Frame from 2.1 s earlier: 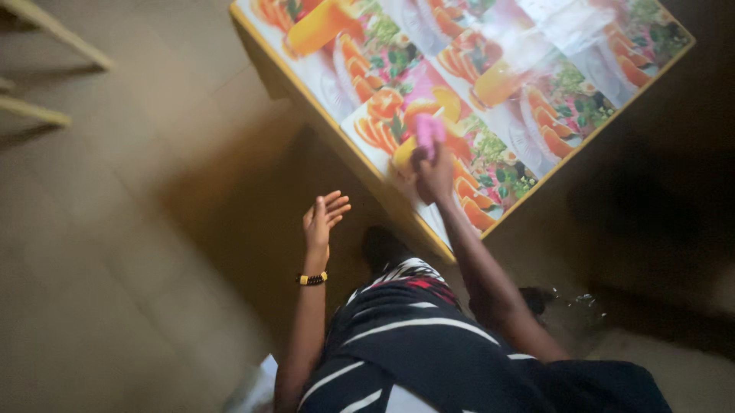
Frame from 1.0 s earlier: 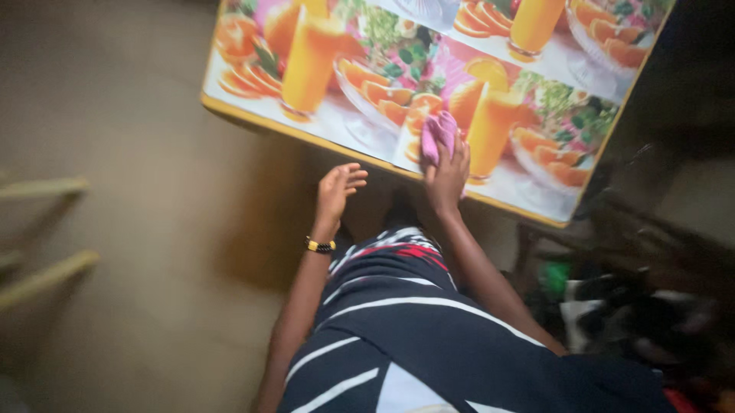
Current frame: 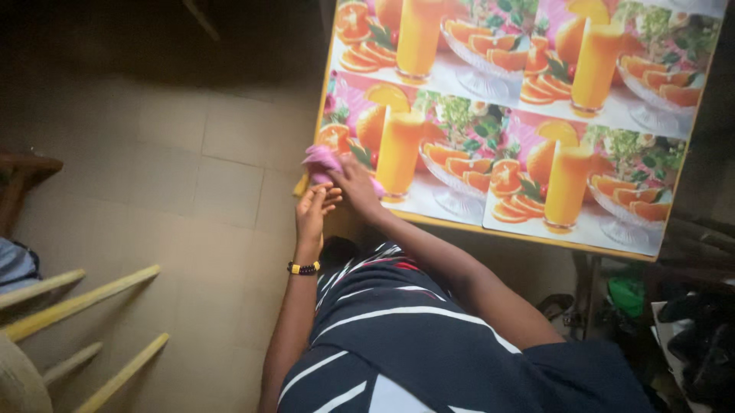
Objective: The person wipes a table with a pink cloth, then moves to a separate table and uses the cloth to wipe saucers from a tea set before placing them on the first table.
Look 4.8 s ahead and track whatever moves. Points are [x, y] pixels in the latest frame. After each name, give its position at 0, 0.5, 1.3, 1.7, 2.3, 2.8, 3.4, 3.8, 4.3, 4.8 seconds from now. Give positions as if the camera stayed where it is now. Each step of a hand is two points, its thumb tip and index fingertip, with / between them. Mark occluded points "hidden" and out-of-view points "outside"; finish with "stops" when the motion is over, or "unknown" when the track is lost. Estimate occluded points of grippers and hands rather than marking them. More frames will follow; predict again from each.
pink cloth: [327, 164] [433, 80] [359, 151] [271, 182] [179, 220] [59, 290] [71, 325] [115, 337] outside outside
left hand: [321, 189]/[331, 186] [315, 138]/[324, 141] [293, 136]/[302, 141] [253, 175]/[262, 178] [146, 216]/[156, 212] [65, 284]/[53, 244] [60, 331]/[69, 315] [87, 366]/[90, 358] outside outside
right hand: [341, 172]/[337, 156] [420, 94]/[432, 86] [351, 166]/[365, 146] [278, 204]/[278, 187] [202, 227]/[209, 221] [49, 277]/[55, 259] [65, 331]/[65, 311] [132, 318]/[133, 308] outside outside

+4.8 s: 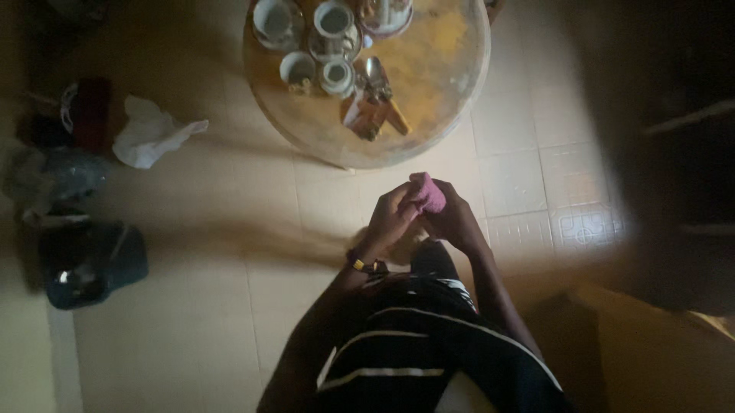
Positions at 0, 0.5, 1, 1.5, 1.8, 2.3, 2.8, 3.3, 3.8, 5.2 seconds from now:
pink cloth: [425, 194] [430, 114] [429, 67] [430, 47] [458, 38] [494, 22] [491, 30] outside outside [470, 57]
white teapot with gold handle and spout: [385, 11] [385, 11] outside outside outside [425, 49] [430, 46] stops
white floral saucer with red rim: hidden [387, 40] [387, 40] [387, 40] [387, 40] [387, 40] [387, 40] [387, 40] [387, 38] [484, 106]
left hand: [420, 201]/[425, 190] [391, 59]/[370, 38] [370, 0]/[357, 6] outside/[361, 16] outside [395, 47]/[391, 56] [401, 58]/[399, 45] [390, 29]/[392, 6] [395, 40]/[392, 24] [455, 83]/[471, 77]
right hand: [413, 218]/[423, 180] [431, 108]/[436, 94] [437, 48]/[437, 50] [438, 29]/[435, 28] [466, 25]/[465, 25] [503, 13]/[503, 7] [501, 15]/[494, 16] outside outside [458, 58]/[476, 54]

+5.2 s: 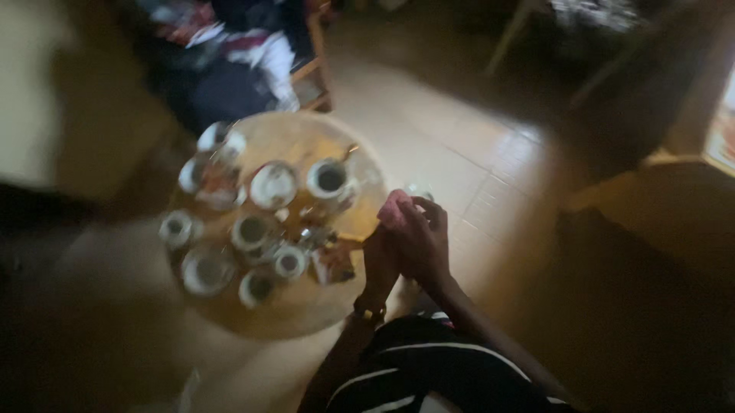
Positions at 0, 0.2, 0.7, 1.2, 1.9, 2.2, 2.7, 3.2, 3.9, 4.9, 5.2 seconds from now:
pink cloth: [396, 211] [501, 198] [653, 185] [710, 156] outside outside outside outside outside outside outside
white floral saucer with red rim: [415, 201] [478, 219] [615, 206] [670, 169] [684, 98] outside outside outside outside outside outside
left hand: [397, 224]/[401, 209] [468, 228]/[479, 215] [599, 213]/[609, 202] [648, 171]/[659, 165] [667, 104]/[675, 100] [718, 81]/outside outside outside outside outside outside
right hand: [390, 219]/[398, 205] [506, 183]/[516, 170] [655, 185]/[668, 168] [714, 156]/[709, 150] outside outside outside outside outside outside outside

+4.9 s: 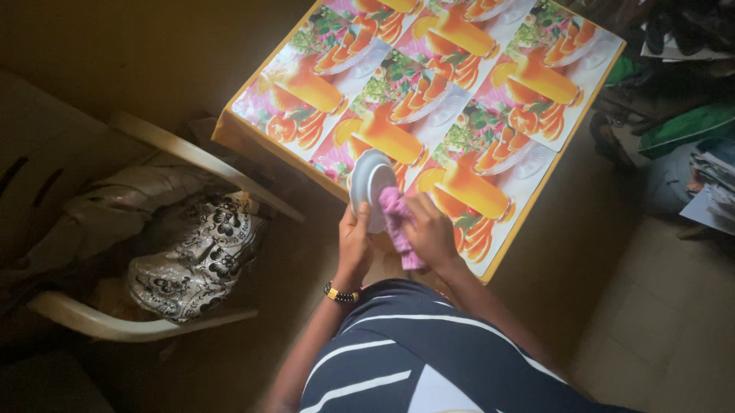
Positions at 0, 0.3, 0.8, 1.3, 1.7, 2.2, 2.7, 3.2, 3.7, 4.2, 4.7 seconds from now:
pink cloth: [399, 224] [414, 207] [420, 199] [456, 194] [402, 211] [414, 209] [455, 207] [432, 222] [412, 204] [429, 212] [380, 232]
white floral saucer with red rim: [372, 189] [388, 198] [396, 197] [395, 199] [403, 201] [412, 203] [421, 206] [383, 216] [393, 225] [397, 230] [385, 216]
left hand: [364, 206]/[373, 194] [381, 213]/[389, 205] [382, 212]/[394, 203] [377, 212]/[383, 197] [398, 234]/[404, 227] [396, 243]/[397, 236] [398, 222]/[388, 197] [337, 208]/[377, 189] [395, 254]/[390, 206] [394, 250]/[387, 202] [345, 218]/[381, 216]
right hand: [408, 218]/[405, 199] [418, 201]/[418, 181] [424, 196]/[424, 173] [455, 182]/[467, 163] [405, 225]/[396, 207] [403, 218]/[409, 204] [482, 173]/[470, 190] [435, 191]/[425, 189] [395, 190]/[395, 175] [421, 187]/[418, 179] [382, 227]/[373, 214]

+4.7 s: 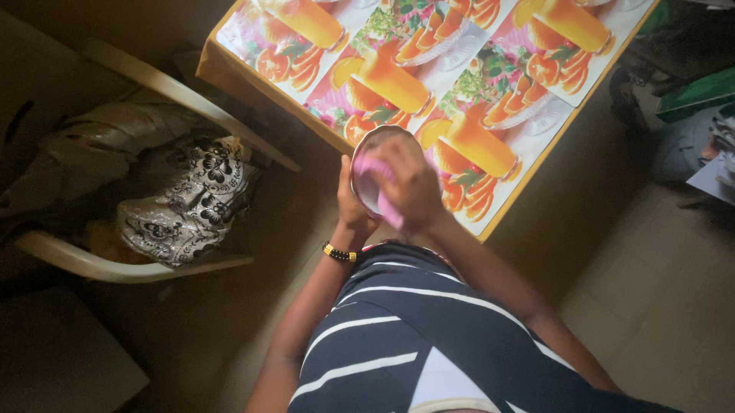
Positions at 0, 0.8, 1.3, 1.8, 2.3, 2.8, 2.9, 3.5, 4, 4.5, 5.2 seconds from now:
pink cloth: [377, 184] [372, 197] [388, 161] [410, 165] [403, 179] [384, 193] [386, 196] [410, 164] [462, 179] [498, 176] [484, 182]
white floral saucer with red rim: [384, 168] [379, 170] [381, 178] [375, 172] [374, 168] [373, 166] [374, 169] [393, 168] [418, 171] [458, 159] [469, 148]
left hand: [340, 167]/[380, 167] [339, 159]/[376, 153] [355, 156]/[382, 147] [333, 158]/[365, 145] [335, 160]/[367, 147] [334, 159]/[366, 143] [336, 158]/[368, 144] [358, 155]/[377, 135] [388, 156]/[389, 168] [427, 164]/[429, 156] [435, 154]/[437, 150]
right hand: [379, 178]/[370, 164] [359, 184]/[354, 174] [374, 139]/[383, 126] [399, 160]/[402, 146] [395, 172]/[397, 160] [374, 182]/[371, 175] [374, 183]/[373, 176] [398, 141]/[405, 127] [454, 172]/[462, 148] [496, 168]/[511, 153] [493, 170]/[491, 171]

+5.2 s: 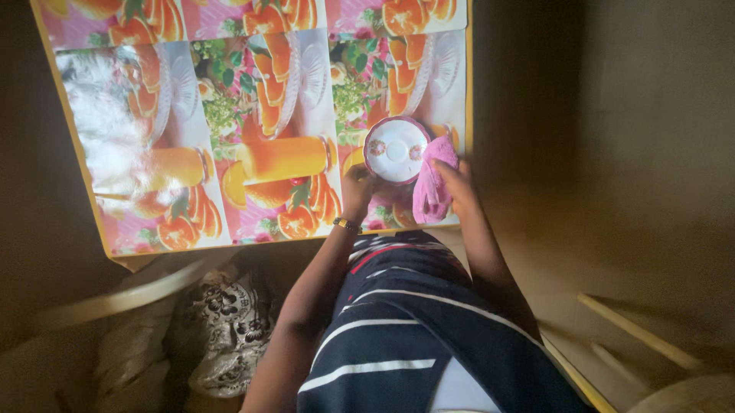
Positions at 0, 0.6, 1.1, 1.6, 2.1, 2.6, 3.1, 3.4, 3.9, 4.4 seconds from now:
pink cloth: [434, 178] [449, 199] [435, 197] [434, 194] [441, 195] [442, 219] [437, 271] [461, 309] [523, 361] [593, 334]
left hand: [373, 176]/[372, 167] [374, 173]/[366, 161] [374, 174]/[365, 164] [377, 176]/[365, 159] [375, 174]/[364, 165] [378, 217]/[388, 207] [385, 312]/[388, 295] [425, 351]/[425, 337] [495, 399]/[491, 389] [588, 381]/[577, 373]
right hand: [434, 162]/[432, 159] [447, 172]/[445, 164] [425, 161]/[434, 144] [425, 161]/[435, 143] [433, 159]/[443, 141] [435, 181]/[417, 180] [410, 251]/[401, 253] [440, 294]/[433, 296] [496, 372]/[491, 368] [569, 358]/[565, 353]

